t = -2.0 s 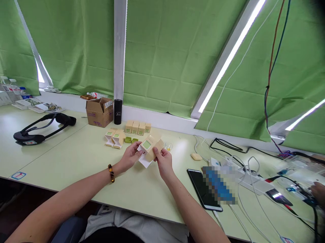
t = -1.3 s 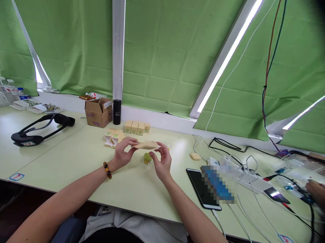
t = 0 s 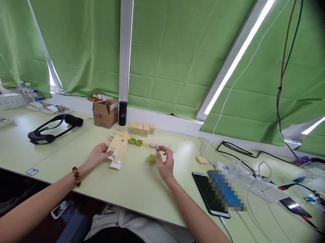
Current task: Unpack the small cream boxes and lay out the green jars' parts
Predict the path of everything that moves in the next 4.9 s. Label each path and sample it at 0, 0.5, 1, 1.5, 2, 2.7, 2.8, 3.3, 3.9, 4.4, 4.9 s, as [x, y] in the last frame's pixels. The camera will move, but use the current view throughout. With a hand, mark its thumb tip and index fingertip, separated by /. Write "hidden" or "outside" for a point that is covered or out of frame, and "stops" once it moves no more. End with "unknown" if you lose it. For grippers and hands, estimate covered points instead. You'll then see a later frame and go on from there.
green jar base: [152, 159] [152, 159] [152, 159] [153, 158] [151, 148] [148, 144] [148, 144] [153, 152] [152, 153] [158, 152] [157, 159]
clear plastic jar cover: [152, 163] [152, 163] [152, 163] [152, 163] [151, 153] [148, 149] [148, 149] [151, 154] [149, 153] [149, 151] [151, 149]
small white rounded insert: hidden hidden hidden hidden hidden [148, 148] [147, 148] hidden hidden [157, 155] [155, 162]
left hand: [115, 151]/[109, 150] [115, 153]/[109, 153] [129, 148]/[130, 142] [149, 163]/[154, 153] [151, 150]/[150, 148] [145, 146]/[144, 149] [145, 146]/[145, 148] [149, 156]/[154, 147] [151, 158]/[155, 147] [147, 155]/[151, 145] [148, 152]/[152, 144]
right hand: [158, 152]/[158, 147] [158, 152]/[158, 147] [160, 152]/[158, 150] [160, 151]/[158, 151] [156, 155]/[157, 148] [153, 156]/[157, 147] [153, 156]/[157, 147] [153, 156]/[156, 148] [156, 152]/[155, 152] [162, 148]/[163, 152] [159, 155]/[160, 156]

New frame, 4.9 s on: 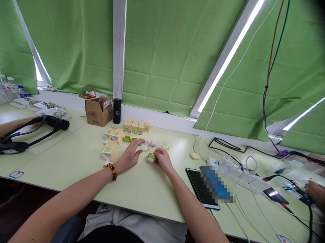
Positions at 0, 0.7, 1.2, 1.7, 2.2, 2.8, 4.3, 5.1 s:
green jar base: [152, 157] [149, 153] [136, 140] [136, 141] [137, 141] [139, 142] [150, 154] [140, 138]
clear plastic jar cover: [145, 146] [142, 153] [144, 157] [160, 144] [167, 154] stops
small white rounded insert: [150, 160] hidden hidden hidden hidden [139, 146] [147, 153] [146, 151]
left hand: [142, 150]/[146, 142] [148, 160]/[149, 146] [138, 141]/[135, 136] [138, 140]/[136, 137] [140, 141]/[137, 137] [140, 141]/[140, 141] [144, 155]/[152, 148] [138, 140]/[140, 140]
right hand: [154, 153]/[154, 154] [152, 148]/[152, 151] [147, 159]/[145, 160] [166, 143]/[166, 147] [173, 154]/[172, 155] [167, 147]/[164, 143] [155, 145]/[146, 150] [152, 149]/[152, 144]

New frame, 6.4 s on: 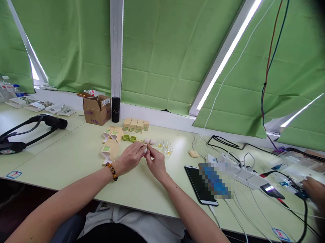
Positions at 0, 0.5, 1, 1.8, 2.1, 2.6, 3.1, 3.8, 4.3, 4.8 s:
green jar base: [147, 147] [147, 148] [148, 146] [163, 140] [165, 140] [163, 141] [148, 146] [142, 144] [146, 149] [146, 149]
small white rounded insert: [145, 150] [143, 148] [136, 138] [153, 145] [155, 147] [152, 147] hidden hidden hidden hidden
left hand: [144, 152]/[149, 148] [142, 150]/[146, 146] [135, 136]/[138, 134] [151, 148]/[153, 145] [153, 147]/[153, 147] [152, 147]/[153, 143] [140, 149]/[144, 141] [141, 147]/[140, 145] [142, 150]/[144, 153] [141, 149]/[143, 147]
right hand: [148, 151]/[144, 144] [144, 153]/[144, 142] [148, 150]/[150, 143] [161, 143]/[166, 137] [163, 142]/[167, 137] [161, 143]/[165, 138] [148, 151]/[150, 142] [144, 155]/[146, 143] stops

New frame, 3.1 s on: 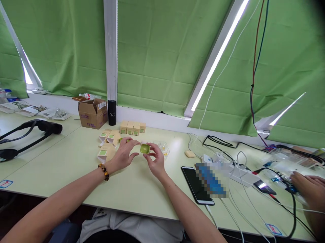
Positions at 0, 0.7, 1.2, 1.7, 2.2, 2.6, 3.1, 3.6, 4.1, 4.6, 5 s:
green jar base: [145, 148] [139, 147] [142, 151] [142, 152] stops
left hand: [137, 152]/[141, 143] [137, 150]/[137, 147] [139, 152]/[141, 156] [137, 152]/[140, 149] [137, 152]/[138, 154] [139, 152]/[138, 152] [140, 156]/[143, 145] [138, 155]/[141, 149] [139, 157]/[143, 151] [140, 156]/[142, 150] [140, 156]/[141, 149]
right hand: [145, 153]/[147, 144] [141, 158]/[143, 146] [141, 157]/[143, 147] [142, 156]/[143, 146] [141, 157]/[141, 147] [141, 157]/[141, 146] [144, 159]/[142, 146] [145, 154]/[141, 152] [145, 153]/[142, 156] [144, 155]/[143, 159] [144, 155]/[143, 159]

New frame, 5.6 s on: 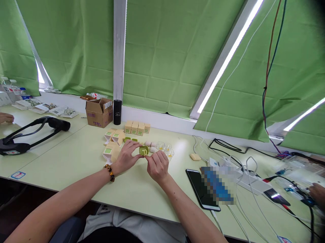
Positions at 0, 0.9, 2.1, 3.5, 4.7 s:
green jar base: [144, 151] [133, 139] [134, 140] [134, 146] [134, 147]
small yellow ring: [145, 153] hidden [142, 147] stops
left hand: [143, 154]/[143, 146] [130, 135]/[130, 141] [134, 142]/[132, 144] [132, 150]/[133, 150] [145, 132]/[147, 125]
right hand: [147, 156]/[147, 160] [146, 146]/[143, 148] [142, 155]/[142, 157] [144, 155]/[141, 151] [139, 160]/[141, 162]

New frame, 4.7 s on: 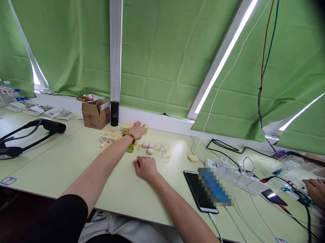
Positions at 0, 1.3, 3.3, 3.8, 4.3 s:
closed cream carton: [145, 129] [151, 135] [137, 158] [133, 159] [136, 162]
left hand: [143, 134]/[144, 126] [146, 140]/[153, 134] [138, 165]/[136, 151] [133, 165]/[134, 152] [134, 167]/[137, 154]
right hand: [136, 162]/[138, 164] [136, 162]/[138, 164] [138, 165]/[142, 159] [138, 167]/[141, 159] [140, 165]/[140, 152]

